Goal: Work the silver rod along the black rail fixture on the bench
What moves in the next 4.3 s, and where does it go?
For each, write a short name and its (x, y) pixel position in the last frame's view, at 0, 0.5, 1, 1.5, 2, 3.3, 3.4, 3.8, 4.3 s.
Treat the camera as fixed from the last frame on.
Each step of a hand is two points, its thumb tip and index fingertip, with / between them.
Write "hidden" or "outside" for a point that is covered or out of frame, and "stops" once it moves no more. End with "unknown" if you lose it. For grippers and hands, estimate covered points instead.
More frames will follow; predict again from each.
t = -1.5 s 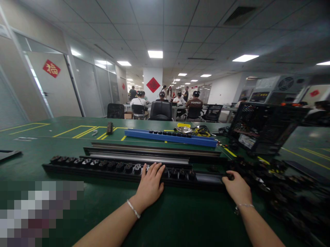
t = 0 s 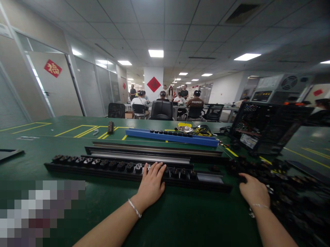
black socket module: (193, 176) (193, 176) (196, 176) (195, 175) (196, 176) (196, 173) (196, 173) (198, 173) (200, 174)
right hand: (243, 183)/(239, 175) (216, 172)/(214, 166) (192, 175)/(193, 169) (192, 175)/(193, 169) (193, 175)/(193, 170) (194, 174)/(194, 170) (195, 174)/(194, 170) (198, 174)/(197, 169) (199, 175)/(199, 168)

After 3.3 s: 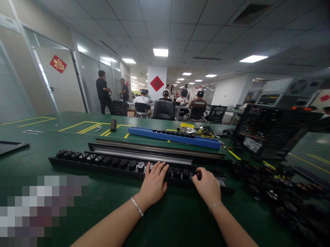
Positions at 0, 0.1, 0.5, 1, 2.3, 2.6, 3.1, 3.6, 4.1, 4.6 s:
black socket module: (199, 175) (199, 175) (201, 175) (202, 175) (206, 175) (207, 175) (209, 176) (210, 176) (212, 176) (214, 176)
right hand: (197, 175)/(196, 172) (197, 175)/(197, 171) (200, 176)/(199, 170) (201, 176)/(201, 170) (203, 177)/(204, 170) (205, 177)/(206, 170) (206, 176)/(207, 170) (208, 176)/(209, 172) (209, 176)/(211, 172) (210, 176)/(213, 172)

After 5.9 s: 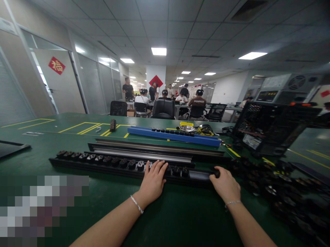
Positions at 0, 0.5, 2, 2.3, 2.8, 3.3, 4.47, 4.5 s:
black socket module: (217, 174) (218, 173) (220, 173) (220, 173) (223, 173) (225, 174) (230, 174) (230, 174)
right hand: (215, 174)/(215, 168) (215, 174)/(216, 168) (220, 175)/(217, 168) (221, 175)/(218, 168) (220, 174)/(222, 169) (220, 174)/(223, 170) (224, 175)/(227, 172) (224, 175)/(227, 172)

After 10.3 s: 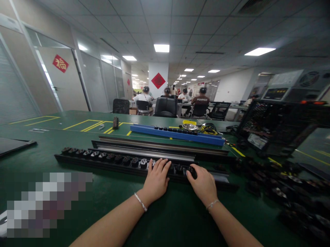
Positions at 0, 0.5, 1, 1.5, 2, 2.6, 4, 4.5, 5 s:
black socket module: (192, 172) (196, 172) (199, 172) (199, 172) (200, 171) (204, 171) (211, 172) (212, 172) (214, 172)
right hand: (190, 171)/(191, 166) (194, 172)/(194, 167) (196, 171)/(197, 169) (197, 171)/(198, 170) (199, 172)/(199, 167) (204, 173)/(203, 164) (208, 172)/(212, 167) (209, 171)/(213, 166) (211, 171)/(213, 168)

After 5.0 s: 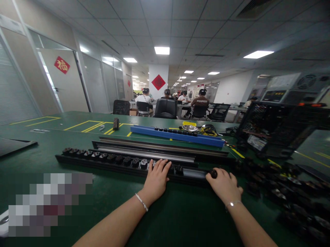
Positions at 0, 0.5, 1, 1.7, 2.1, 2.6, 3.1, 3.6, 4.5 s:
black socket module: (213, 174) (215, 172) (216, 173) (222, 172) (224, 173) (227, 173) (228, 173) (232, 174) (235, 174)
right hand: (210, 172)/(213, 169) (212, 171)/(213, 168) (214, 172)/(215, 169) (216, 171)/(223, 168) (219, 171)/(224, 169) (221, 172)/(227, 170) (223, 173)/(225, 169) (226, 173)/(228, 170) (228, 174)/(230, 171)

